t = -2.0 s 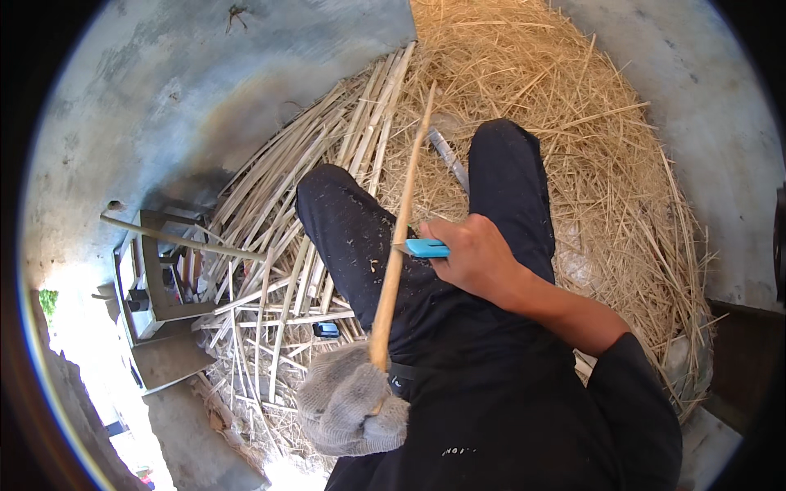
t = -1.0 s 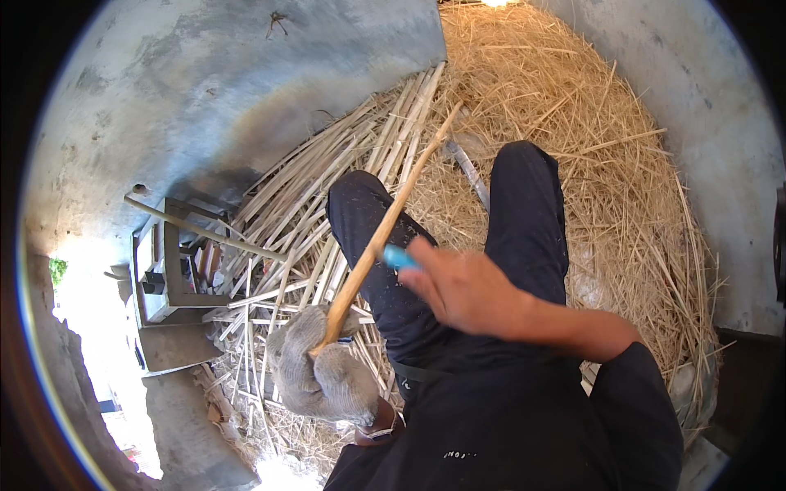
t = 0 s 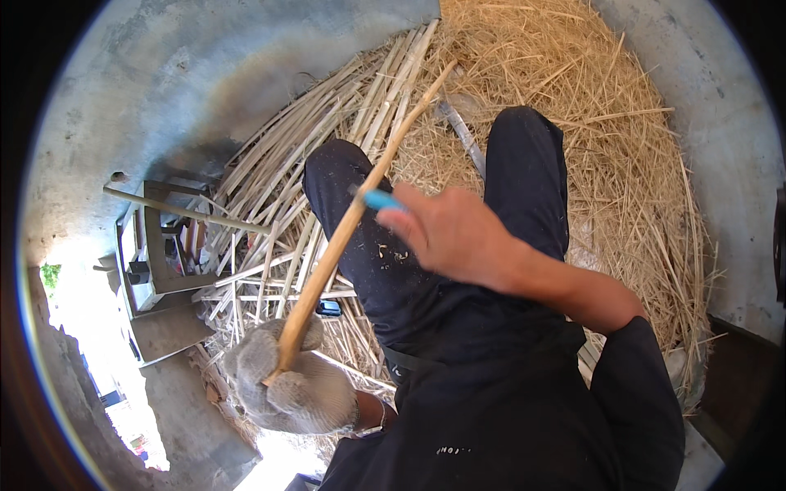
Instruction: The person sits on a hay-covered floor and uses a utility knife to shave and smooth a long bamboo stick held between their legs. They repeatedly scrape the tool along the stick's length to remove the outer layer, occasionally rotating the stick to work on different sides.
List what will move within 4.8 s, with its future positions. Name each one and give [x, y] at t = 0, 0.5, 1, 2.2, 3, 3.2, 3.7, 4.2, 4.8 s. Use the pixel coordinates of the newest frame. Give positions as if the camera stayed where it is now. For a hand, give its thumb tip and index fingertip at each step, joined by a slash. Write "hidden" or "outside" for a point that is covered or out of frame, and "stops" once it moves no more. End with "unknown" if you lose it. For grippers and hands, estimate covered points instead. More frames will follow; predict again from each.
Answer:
long bamboo stick: [351, 216] [347, 210] [343, 202] [344, 188] [353, 182] [353, 174] [337, 181] [343, 174] [335, 175]
blue utility knife: [383, 201] [435, 152] [381, 185] [388, 160] [404, 153] [397, 146] [388, 140] [397, 140] [387, 146]
left hand: [264, 387]/[262, 332] [247, 369]/[241, 316] [245, 376]/[241, 331] [232, 367]/[230, 323] [242, 368]/[237, 330] [235, 365]/[229, 327] [223, 350]/[225, 312] [218, 355]/[216, 303] [211, 343]/[214, 306]
right hand: [387, 209]/[408, 202] [422, 164]/[437, 164] [384, 202]/[407, 199] [397, 158]/[417, 159] [403, 151]/[418, 159] [395, 154]/[416, 156] [393, 150]/[415, 149] [399, 143]/[415, 153] [400, 139]/[424, 148]

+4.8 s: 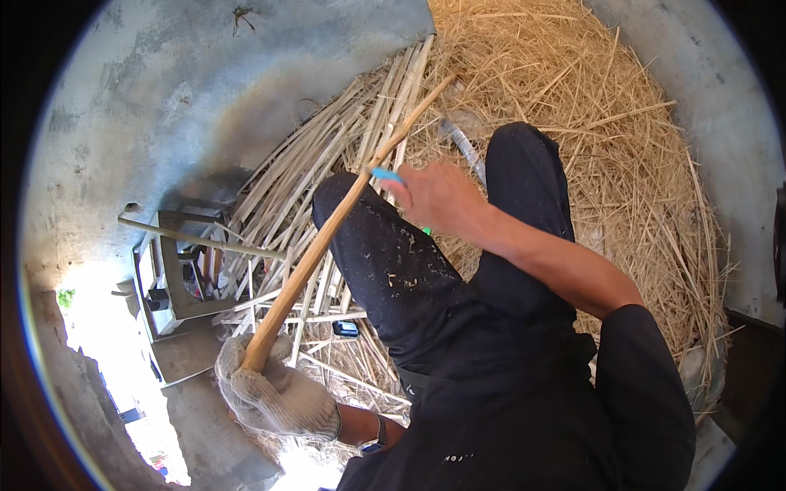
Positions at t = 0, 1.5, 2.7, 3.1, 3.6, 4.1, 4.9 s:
long bamboo stick: [338, 217] [341, 213] [325, 215] [328, 220] [336, 205] [317, 208] [266, 90]
blue utility knife: [389, 177] [405, 162] [415, 125] [445, 136] [405, 145] [423, 116] [487, 223]
long metal machete: [467, 150] [467, 150] [467, 150] [467, 150] [467, 150] [475, 161] [482, 171]
left hand: [234, 375]/[235, 341] [237, 376]/[237, 344] [228, 378]/[239, 335] [225, 381]/[229, 335] [224, 375]/[221, 339] [206, 338]/[215, 307] [90, 223]/[110, 182]
right hand: [400, 169]/[426, 175] [404, 174]/[428, 174] [430, 132]/[446, 129] [455, 143]/[468, 149] [407, 156]/[425, 155] [427, 122]/[445, 116] [502, 210]/[507, 208]

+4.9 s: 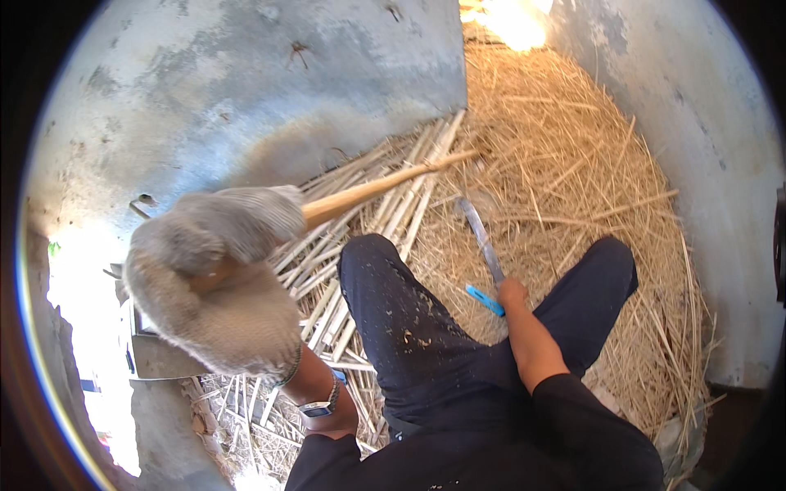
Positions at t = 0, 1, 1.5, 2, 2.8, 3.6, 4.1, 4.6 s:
long bamboo stick: [362, 193] [443, 103] [493, 112] [440, 92] [434, 95] [397, 108] [456, 90] [478, 96]
long metal machete: [486, 249] [487, 160] [511, 135] [511, 145] [495, 187] [480, 153] [526, 134] [492, 177]
right hand: [500, 287]/[505, 286] [509, 242]/[526, 247] [509, 230]/[521, 232] [514, 245]/[526, 252] [512, 239]/[524, 246] [487, 242]/[502, 246] [520, 231]/[524, 241] [511, 234]/[518, 243]

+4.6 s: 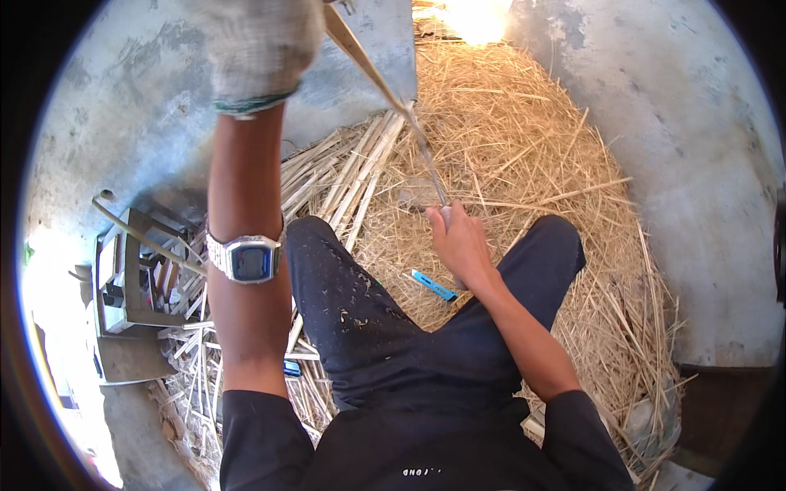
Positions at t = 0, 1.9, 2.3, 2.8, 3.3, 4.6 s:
long bamboo stick: [368, 68] [356, 243] [363, 247] [379, 255] stops
long metal machete: [427, 160] [432, 211] stops
right hand: [445, 213]/[455, 223] [374, 215]/[377, 229] [401, 204]/[399, 219] [392, 217]/[395, 230] [407, 214]/[407, 229] [425, 303]/[430, 299]

